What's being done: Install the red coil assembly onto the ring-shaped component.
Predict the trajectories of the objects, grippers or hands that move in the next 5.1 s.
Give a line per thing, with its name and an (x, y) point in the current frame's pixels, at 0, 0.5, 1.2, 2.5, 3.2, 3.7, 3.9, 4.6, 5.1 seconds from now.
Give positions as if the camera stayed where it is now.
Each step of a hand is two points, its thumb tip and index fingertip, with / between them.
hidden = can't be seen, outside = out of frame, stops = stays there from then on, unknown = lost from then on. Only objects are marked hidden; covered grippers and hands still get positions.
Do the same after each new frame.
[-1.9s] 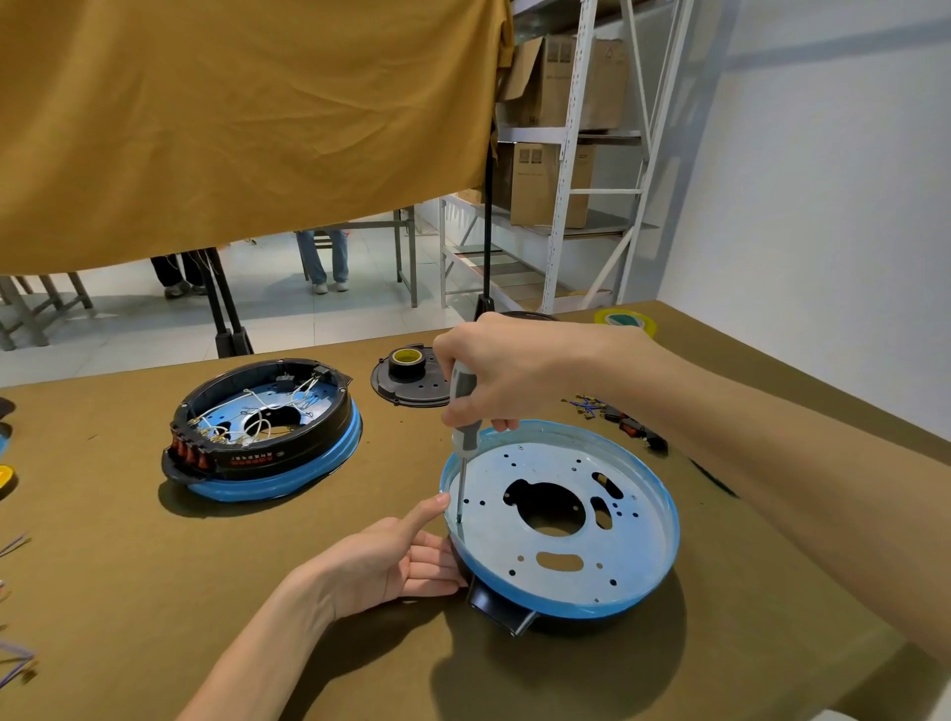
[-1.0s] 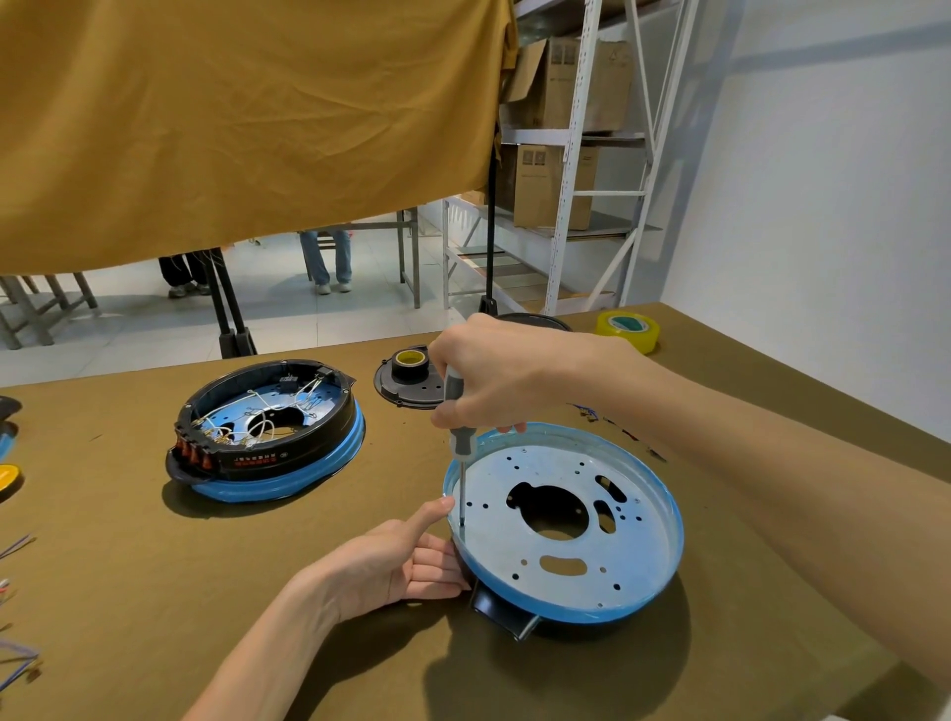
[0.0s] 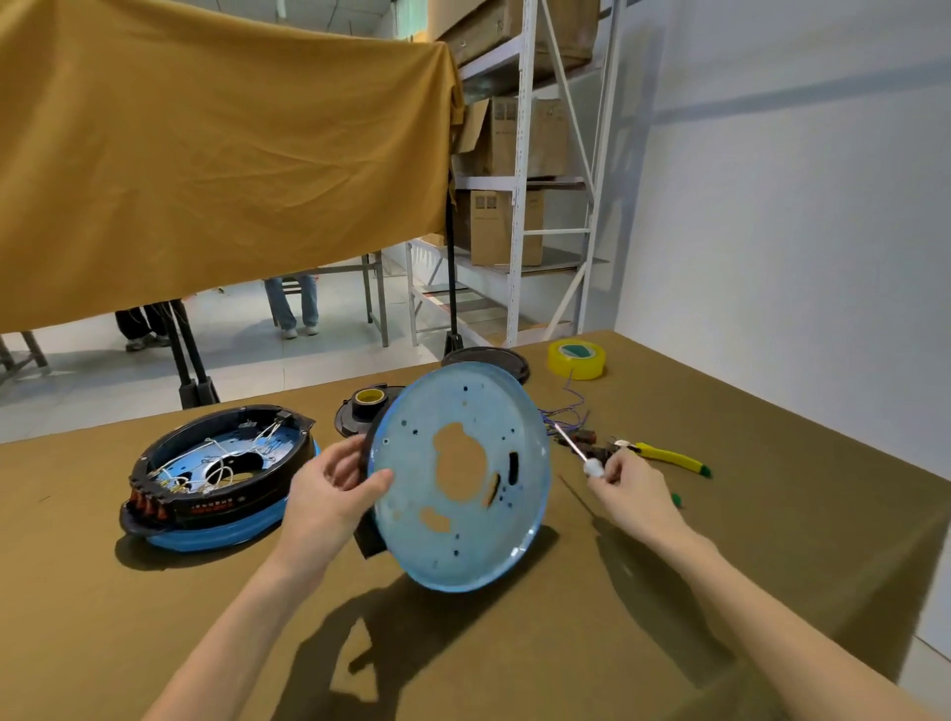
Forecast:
blue round base with black ring: (458, 476) (461, 497) (468, 516) (462, 541) (462, 545) (468, 565) (478, 577) (491, 591) (503, 581)
gray-handled screwdriver: (593, 467) (592, 489) stops
left hand: (400, 478)/(376, 441) (469, 577)/(485, 494) (482, 582)/(471, 555) (514, 527)/(515, 493) (514, 525)/(514, 498) (403, 494)/(400, 460) (413, 498)/(428, 470) (439, 520)/(439, 504) (434, 523)/(422, 504)
right hand: (594, 473)/(611, 484) (592, 459)/(595, 458) (498, 570)/(505, 554) (531, 490)/(539, 499) (527, 477)/(534, 472) (512, 474)/(515, 470) (504, 501)/(510, 475) (509, 481)/(505, 483) (529, 485)/(530, 485)

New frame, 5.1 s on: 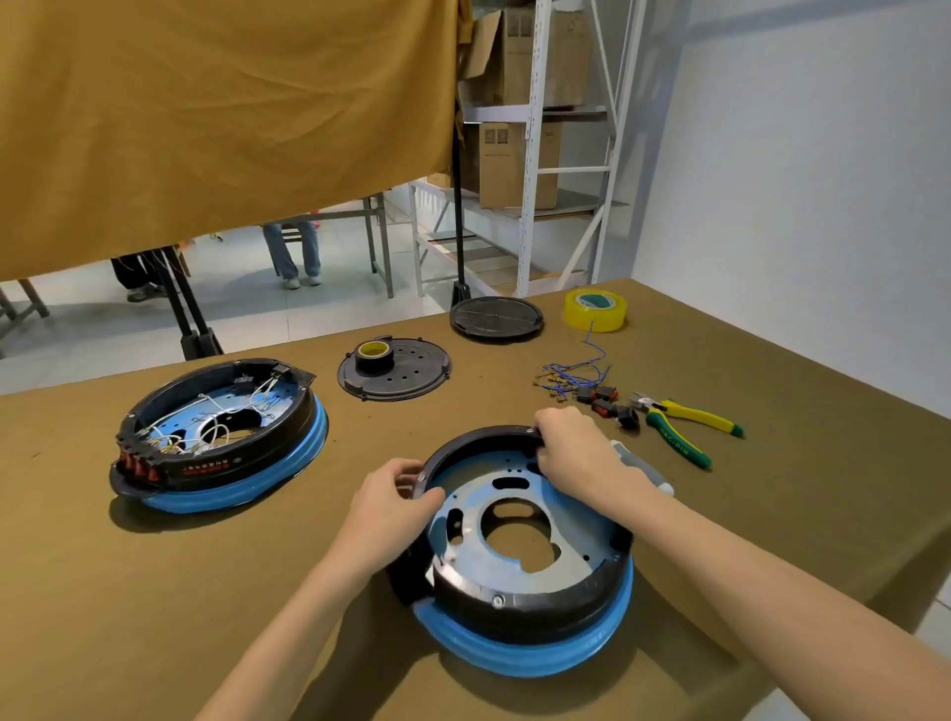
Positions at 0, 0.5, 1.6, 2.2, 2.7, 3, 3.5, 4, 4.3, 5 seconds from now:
blue round base with black ring: (520, 547) (538, 572) (534, 578) (521, 517) (510, 500) (504, 502) (503, 526) (508, 503) (513, 483) (519, 474)
small black power socket: (627, 419) (627, 419) (627, 419) (629, 415) (630, 412) (602, 419) (576, 426) (518, 501) (551, 458) (546, 507)
left hand: (446, 487)/(433, 466) (462, 483)/(477, 493) (454, 494)/(468, 485) (437, 463)/(440, 419) (424, 449)/(431, 409) (424, 445)/(436, 407) (427, 471)/(425, 455) (454, 513)/(454, 515) (511, 528)/(510, 504) (515, 526)/(519, 486)
right hand: (547, 446)/(550, 447) (502, 479)/(509, 472) (517, 458)/(511, 444) (535, 422)/(535, 417) (630, 415)/(628, 406) (590, 423)/(590, 406) (562, 431)/(560, 409) (495, 507)/(496, 482) (539, 464)/(536, 439) (533, 514)/(525, 486)

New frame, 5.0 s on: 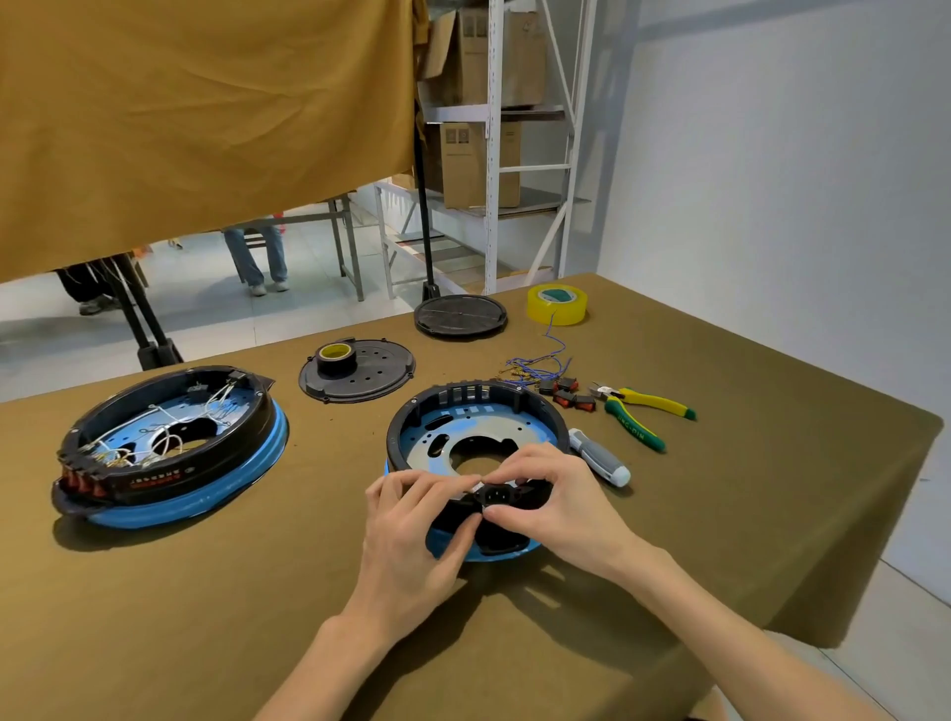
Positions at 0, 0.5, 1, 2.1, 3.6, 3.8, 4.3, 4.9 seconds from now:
small black power socket: (499, 495) (499, 491) (496, 490) (484, 472) (498, 491) (498, 491) (494, 496) (497, 499)
left hand: (472, 517)/(476, 478) (470, 513)/(471, 481) (473, 513)/(473, 479) (476, 500)/(477, 449) (477, 505)/(484, 476) (476, 505)/(485, 478) stops
right hand: (489, 504)/(481, 477) (491, 498)/(477, 468) (489, 496)/(480, 466) (483, 476)/(494, 461) (511, 483)/(491, 467) (512, 485)/(494, 471) (514, 496)/(496, 478) (512, 497)/(495, 486)

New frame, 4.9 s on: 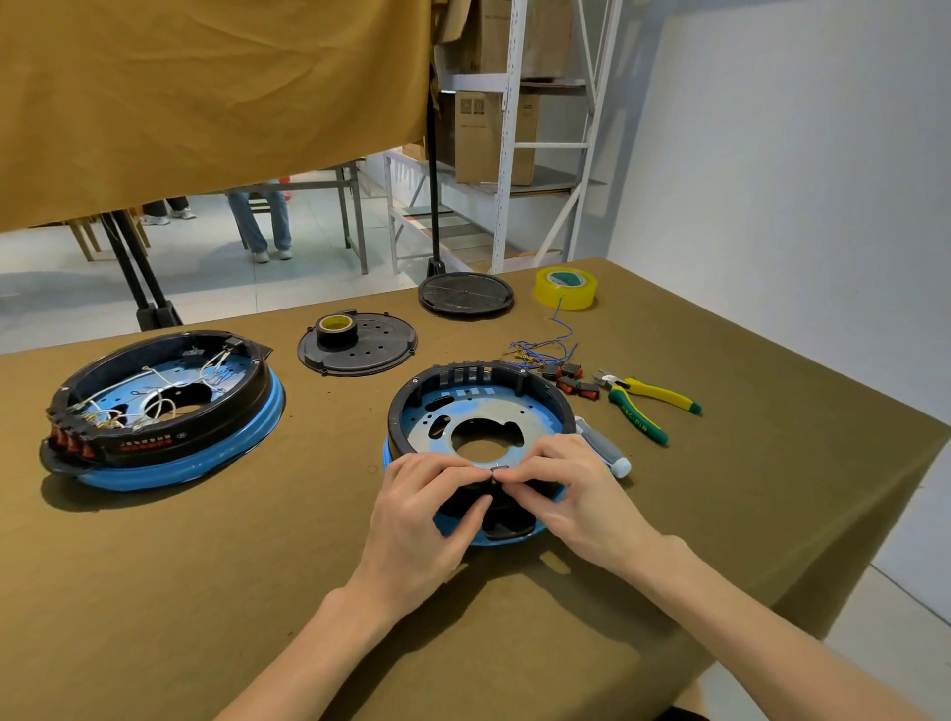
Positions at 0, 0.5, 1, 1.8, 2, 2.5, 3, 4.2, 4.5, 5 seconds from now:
blue round base with black ring: (480, 449) (480, 451) (480, 452) (480, 450) (478, 450) (479, 452) (476, 460) (450, 481) (451, 480) (473, 449)
small black power socket: (495, 485) (501, 481) (501, 481) (499, 482) (500, 476) (505, 488) (458, 375) stops
red and black rocker switch: hidden hidden hidden hidden hidden hidden (571, 384) (507, 384) (510, 393) (565, 391)
left hand: (486, 501)/(485, 470) (487, 504)/(485, 470) (476, 503)/(466, 475) (490, 494)/(476, 473) (486, 493)/(481, 457) (484, 493)/(486, 474) (464, 464)/(481, 446) (448, 418)/(454, 406) (511, 507)/(506, 474) (494, 454)/(506, 442)
right hand: (510, 483)/(493, 470) (519, 444)/(502, 427) (487, 402)/(492, 387) (481, 439)/(510, 467) (492, 449)/(497, 457) (518, 491)/(514, 485) (560, 402)/(547, 414) (493, 384)/(492, 373) (497, 390)/(499, 379) (555, 381)/(544, 379)

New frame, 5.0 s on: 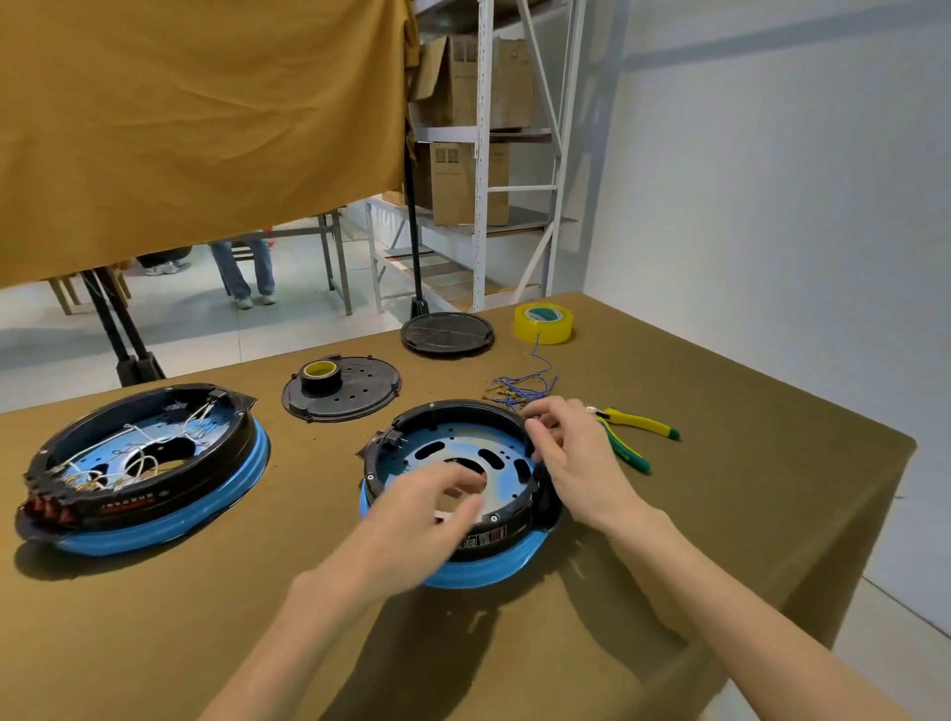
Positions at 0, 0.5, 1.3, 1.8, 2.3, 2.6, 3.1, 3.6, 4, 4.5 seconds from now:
red and black rocker switch: (544, 427) (522, 477) (503, 504) (495, 493) (484, 504) (496, 498) (503, 496) (515, 495) (516, 496) (511, 535)
left hand: (478, 493)/(489, 480) (478, 497)/(484, 493) (492, 507)/(506, 487) (494, 496)/(506, 507) (483, 519)/(500, 457) (491, 512)/(493, 485) (497, 507)/(510, 473) (499, 503)/(521, 465) (496, 500)/(526, 461) (483, 518)/(507, 498)
right hand: (534, 418)/(523, 416) (513, 486)/(505, 466) (498, 514)/(484, 481) (507, 478)/(482, 473) (499, 505)/(492, 483) (511, 501)/(502, 487) (511, 502)/(515, 499) (532, 510)/(528, 505) (527, 515)/(526, 510) (507, 546)/(517, 534)

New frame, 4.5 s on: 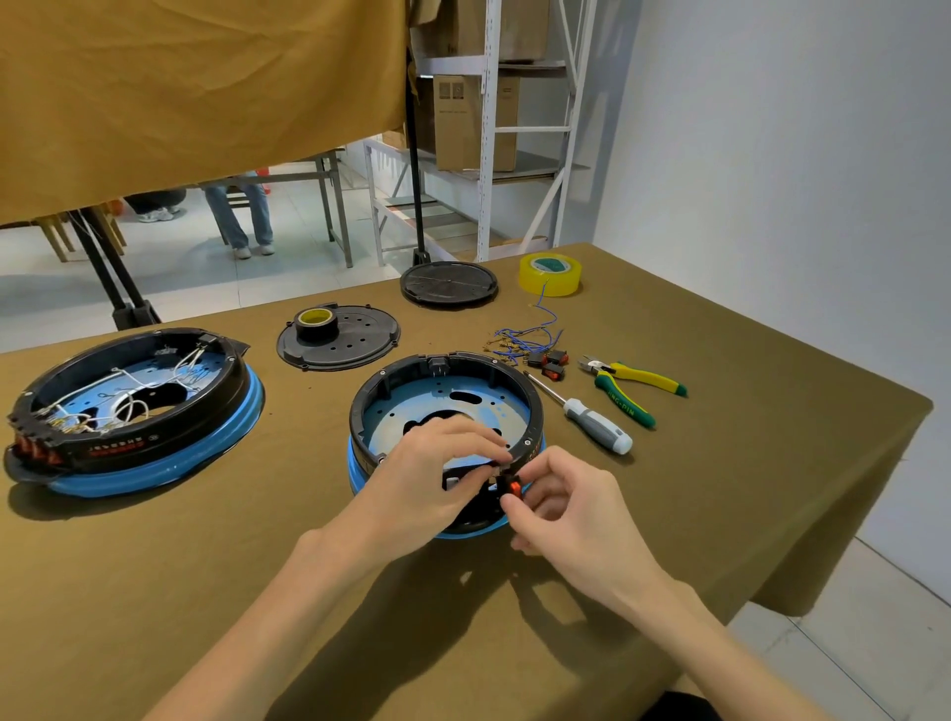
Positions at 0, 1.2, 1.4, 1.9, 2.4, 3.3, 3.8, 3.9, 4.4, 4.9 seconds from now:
blue round base with black ring: (446, 442) (427, 424) (426, 422) (422, 421) stops
red and black rocker switch: (510, 486) (514, 434) (517, 430) (510, 425) (508, 424) (505, 425) (505, 433) (501, 436) (499, 437) (495, 441)
left hand: (482, 469)/(507, 450) (498, 432)/(504, 403) (497, 429)/(503, 401) (497, 421)/(502, 406) (504, 402)/(503, 401) (500, 399)/(499, 404) (502, 406)/(504, 398) (501, 411)/(509, 414) (498, 410)/(505, 408) (498, 412)/(491, 392)
right hand: (505, 497)/(516, 485) (509, 438)/(507, 428) (510, 441)/(509, 430) (503, 428)/(504, 431) (511, 432)/(510, 423) (507, 432)/(511, 428) (506, 439)/(527, 448) (504, 437)/(518, 442) (504, 438)/(506, 450) (497, 436)/(498, 449)

